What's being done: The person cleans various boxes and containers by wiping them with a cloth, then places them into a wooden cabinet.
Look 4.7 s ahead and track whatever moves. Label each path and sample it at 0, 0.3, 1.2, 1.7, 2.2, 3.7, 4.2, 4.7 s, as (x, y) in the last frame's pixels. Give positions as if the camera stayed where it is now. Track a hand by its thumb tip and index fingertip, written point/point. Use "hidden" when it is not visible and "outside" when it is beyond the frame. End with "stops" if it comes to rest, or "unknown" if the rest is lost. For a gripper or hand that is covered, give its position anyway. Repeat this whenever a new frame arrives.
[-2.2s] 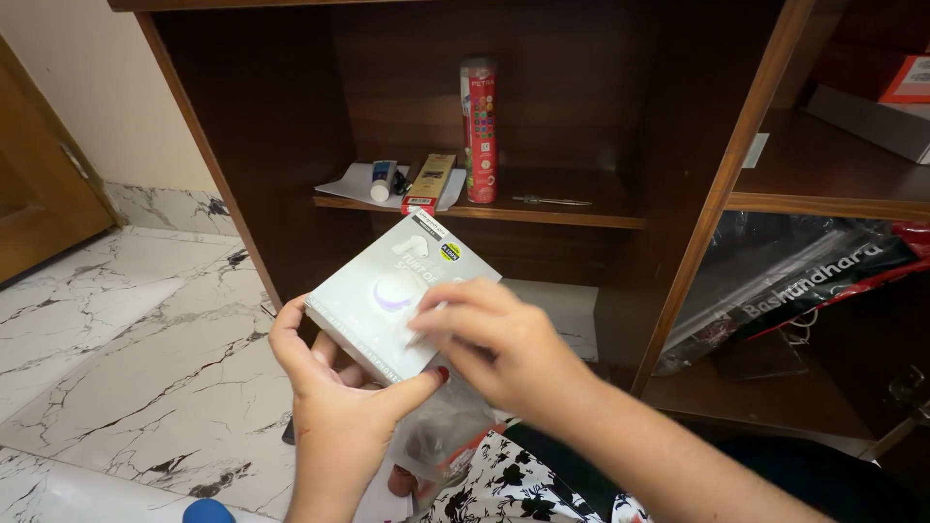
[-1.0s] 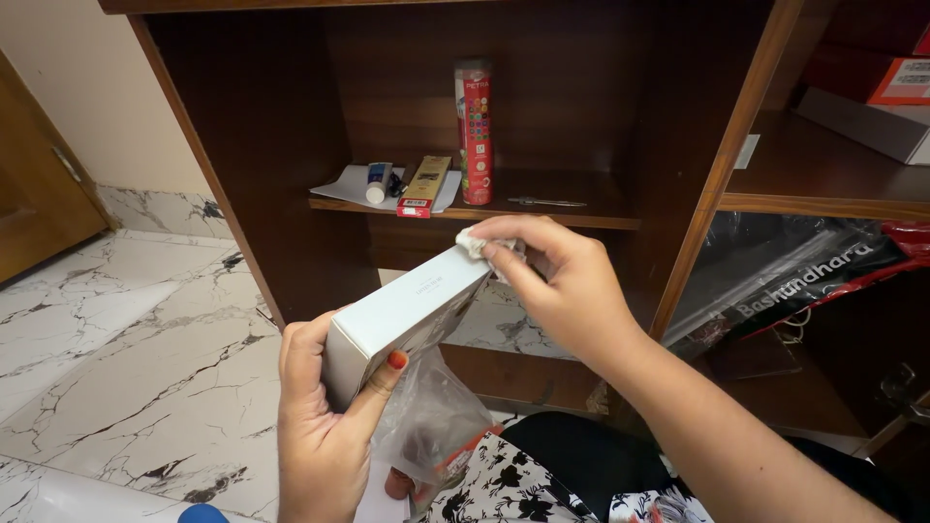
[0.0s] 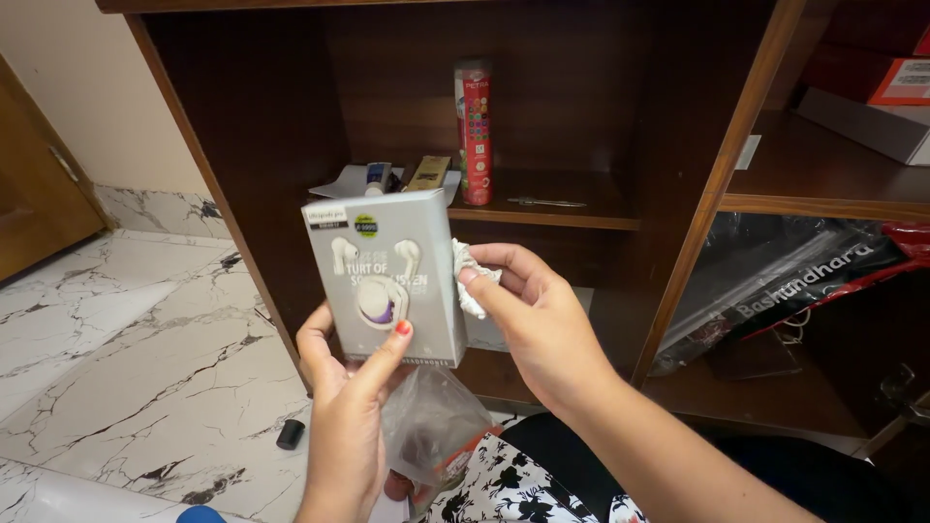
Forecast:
grey earbuds box: (385, 279) (378, 313) (387, 335) (384, 313) (589, 322) outside outside outside
crumpled white wiping cloth: (472, 282) (433, 317) (416, 297) (439, 342) (694, 352) outside outside outside
left hand: (393, 330)/(348, 295) (364, 312)/(371, 298) (323, 320)/(409, 293) (311, 302)/(389, 268) (526, 273)/(611, 295) outside/(912, 1) outside outside
right hand: (469, 278)/(460, 263) (429, 332)/(419, 310) (426, 317)/(420, 297) (464, 372)/(451, 344) (691, 340)/(673, 322) outside outside outside

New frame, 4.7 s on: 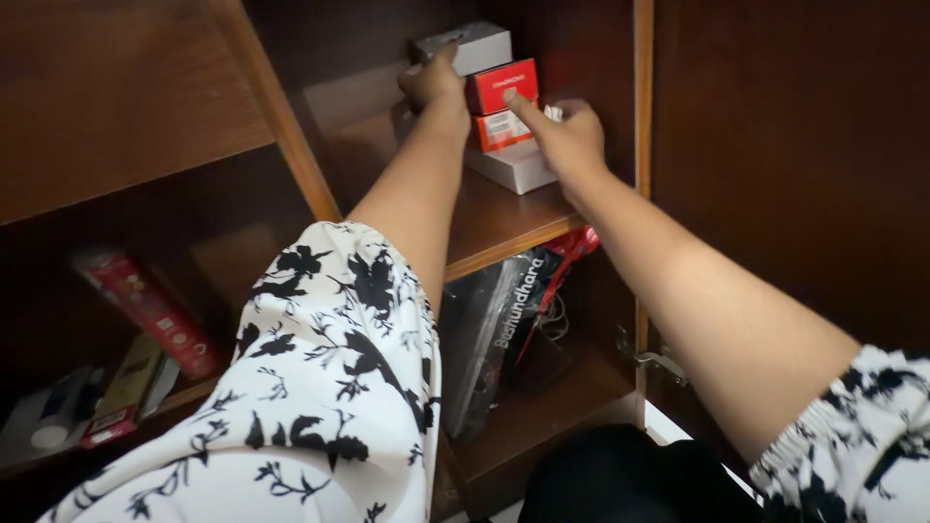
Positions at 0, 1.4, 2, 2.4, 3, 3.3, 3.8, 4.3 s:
grey earbuds box: (465, 48) (483, 90) (470, 96) (484, 95) (417, 131) (419, 132) (443, 148) (449, 166)
crumpled white wiping cloth: (552, 113) (562, 62) (555, 101) (533, 99) (508, 97) (504, 90) (551, 135) (553, 134)
red Symphony phone box: (503, 86) (542, 49) (533, 70) (512, 81) (483, 97) (458, 100) (448, 117) (448, 117)
left hand: (453, 46)/(430, 68) (493, 111)/(460, 104) (473, 82)/(454, 102) (472, 90)/(454, 101) (368, 154)/(369, 151) (412, 168)/(394, 164) (390, 160)/(377, 175) (420, 157)/(390, 164)
right hand: (512, 99)/(540, 113) (523, 61)/(587, 16) (513, 91)/(575, 63) unknown

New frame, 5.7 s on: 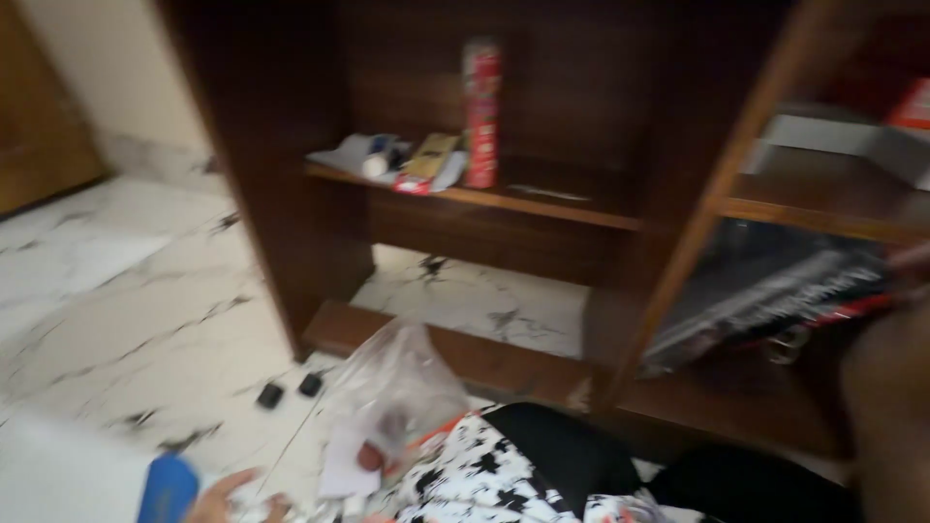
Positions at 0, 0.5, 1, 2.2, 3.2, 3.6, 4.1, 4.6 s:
grey earbuds box: (821, 134) (821, 134) (821, 134) (821, 134) (821, 134) (821, 134) (709, 120) (698, 129)
crumpled white wiping cloth: hidden (595, 353) (526, 378) (904, 317) (874, 234) (833, 244) hidden hidden
green and white box: hidden outside outside (822, 102) (700, 88) (690, 86) (664, 89) (661, 92)
right hand: (916, 216)/(858, 244) (590, 312)/(553, 335) (507, 354)/(491, 349) outside/(860, 265) (873, 176)/(839, 181) (827, 185)/(799, 189) (733, 129)/(735, 123) (719, 139)/(728, 139)

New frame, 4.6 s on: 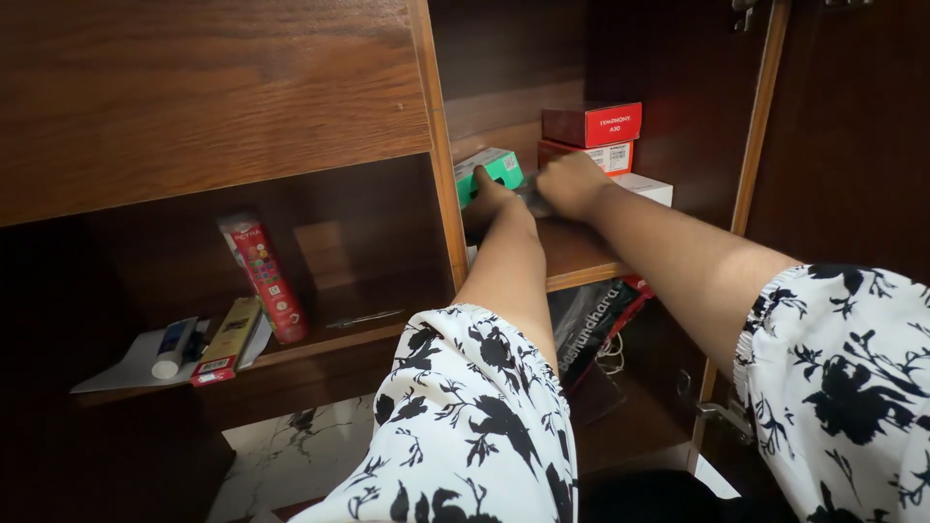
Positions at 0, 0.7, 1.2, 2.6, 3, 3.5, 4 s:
grey earbuds box: (529, 195) (518, 187) (530, 198) (505, 170) stops
green and white box: (487, 174) (487, 165) (489, 170) (502, 208) stops
left hand: (480, 164)/(485, 200) (455, 180)/(470, 188) (452, 184)/(462, 179) (535, 205)/(507, 208) (532, 206)/(508, 205) (532, 204)/(517, 203) (530, 206)/(516, 203)
right hand: (549, 197)/(557, 195) (535, 191)/(534, 183) (555, 213)/(557, 183) (506, 195)/(533, 167) (498, 191)/(538, 186) (515, 194)/(518, 180) (501, 192)/(525, 174)

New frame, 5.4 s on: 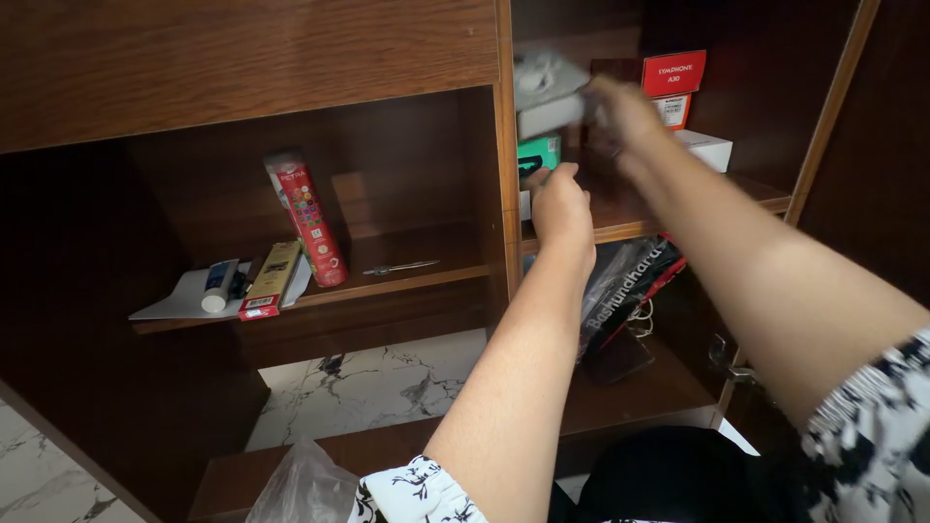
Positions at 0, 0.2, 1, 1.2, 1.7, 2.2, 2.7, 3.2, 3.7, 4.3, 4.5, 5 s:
grey earbuds box: (549, 93) (624, 17) (574, 132) (560, 134) (556, 122) (543, 122) (538, 129) stops
crumpled white wiping cloth: hidden hidden hidden hidden hidden hidden hidden hidden (475, 422) outside outside outside
green and white box: (538, 157) (528, 151) (517, 153) hidden hidden hidden (538, 159) stops
left hand: (570, 165)/(556, 162) (563, 166)/(549, 163) (569, 145)/(561, 150) (564, 150)/(558, 153) (559, 154)/(533, 158) (554, 150)/(566, 147) (555, 145)/(572, 145) (650, 233)/(636, 206) outside outside outside outside
right hand: (593, 82)/(587, 92) outside/(681, 13) (610, 107)/(634, 122) (596, 127)/(619, 141) (593, 125)/(610, 136) (531, 112)/(536, 129) (566, 115)/(565, 129) (570, 132)/(567, 128) (452, 387)/(439, 390) (410, 520)/(394, 517) outside (432, 510)/(409, 515)

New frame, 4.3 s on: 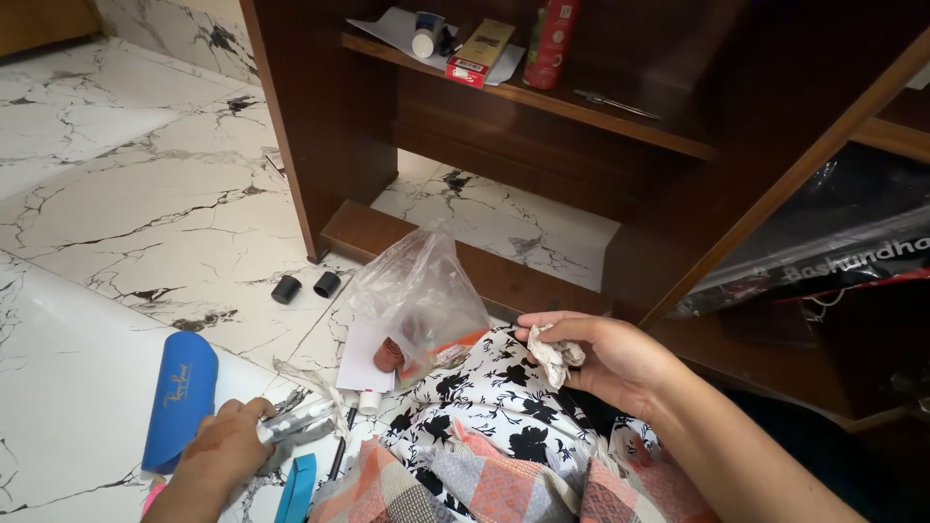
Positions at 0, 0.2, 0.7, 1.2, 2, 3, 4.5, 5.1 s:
crumpled white wiping cloth: (552, 354) (551, 362) (571, 358) (768, 302) outside hidden (588, 248) (560, 336)
blue glasses case: (180, 400) (180, 400) (191, 371) (768, 166) outside outside stops
left hand: (275, 452)/(271, 415) (283, 458)/(267, 429) (227, 399)/(158, 386) (762, 253)/(706, 200) outside outside (603, 270)/(619, 261) (450, 293)/(435, 255)
right hand: (544, 331)/(519, 323) (541, 336)/(517, 329) (565, 335)/(538, 328) (751, 261)/(737, 234) outside outside (633, 307)/(611, 243) (582, 339)/(574, 324)

